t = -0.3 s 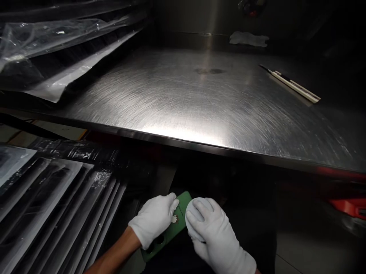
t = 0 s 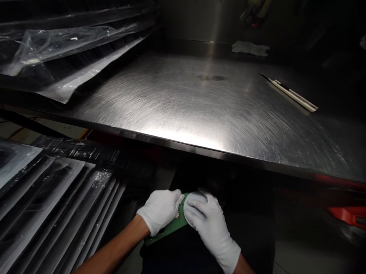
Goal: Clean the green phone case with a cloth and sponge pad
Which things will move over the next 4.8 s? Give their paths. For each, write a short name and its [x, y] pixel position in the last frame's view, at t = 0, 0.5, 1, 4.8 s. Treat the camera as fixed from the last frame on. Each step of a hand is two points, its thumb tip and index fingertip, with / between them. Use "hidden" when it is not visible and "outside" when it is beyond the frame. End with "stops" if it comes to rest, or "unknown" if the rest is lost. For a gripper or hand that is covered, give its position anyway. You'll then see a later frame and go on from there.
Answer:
green phone case: [170, 223] [181, 219] [180, 218] [180, 215]
round gray and black sponge pad: [196, 209] [198, 209] [197, 201] [193, 194]
right hand: [190, 212]/[188, 202] [189, 211]/[202, 194] [189, 197]/[198, 194] [192, 200]/[194, 203]

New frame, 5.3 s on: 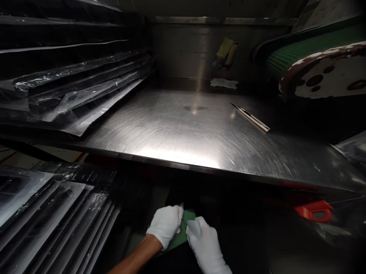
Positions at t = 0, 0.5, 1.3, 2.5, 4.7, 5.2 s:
round gray and black sponge pad: [194, 228] [191, 207] [211, 226] [211, 226] [183, 226] hidden
right hand: [187, 217]/[189, 221] [188, 207]/[189, 210] [206, 211]/[202, 217] [206, 213]/[201, 220] [173, 231]/[182, 212] unknown

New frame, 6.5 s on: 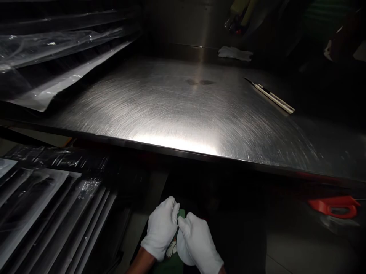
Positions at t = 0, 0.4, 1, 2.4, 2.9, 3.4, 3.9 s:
green phone case: [172, 250] [172, 248] [173, 251] [174, 259] [174, 254] [170, 255] [170, 255]
round gray and black sponge pad: [185, 245] [184, 232] [183, 238] [184, 219] [186, 194] [201, 191] [212, 246]
left hand: [177, 203]/[175, 213] [177, 202]/[174, 212] [178, 203]/[176, 212] [178, 205]/[174, 210] [179, 205]/[173, 208] [177, 206]/[171, 213] [177, 201]/[167, 217]
right hand: [179, 212]/[183, 225] [179, 207]/[182, 220] [182, 205]/[183, 217] [181, 199]/[185, 204] [177, 196]/[182, 197] [190, 186]/[188, 189] [200, 214]/[191, 231]

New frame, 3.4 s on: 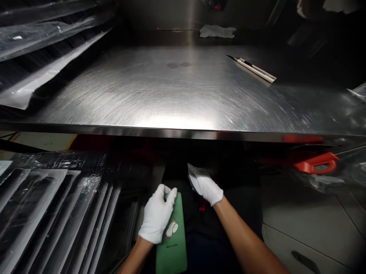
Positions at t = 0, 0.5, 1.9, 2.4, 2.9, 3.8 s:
green phone case: [172, 232] [169, 229] [181, 267] [185, 270] [180, 266] [177, 272]
round gray and black sponge pad: [197, 175] [209, 219] [241, 263] [244, 270] [243, 260] [232, 249]
right hand: [186, 171]/[185, 175] [197, 194]/[188, 209] [221, 226]/[210, 261] [230, 234]/outside [218, 221]/[220, 263] [213, 210]/[213, 237]

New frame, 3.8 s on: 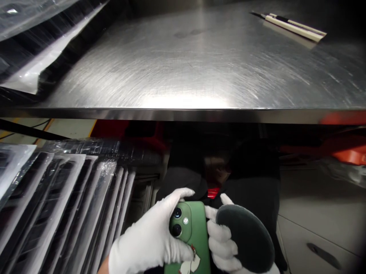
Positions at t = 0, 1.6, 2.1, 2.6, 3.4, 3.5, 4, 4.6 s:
green phone case: [188, 251] [197, 240] [192, 239] [190, 235] [189, 243] [189, 245] [188, 249] [185, 250]
round gray and black sponge pad: [245, 237] [258, 244] hidden hidden [233, 240] [233, 239] [231, 249] [224, 230]
right hand: [225, 198]/[224, 223] [242, 211]/[219, 237] unknown

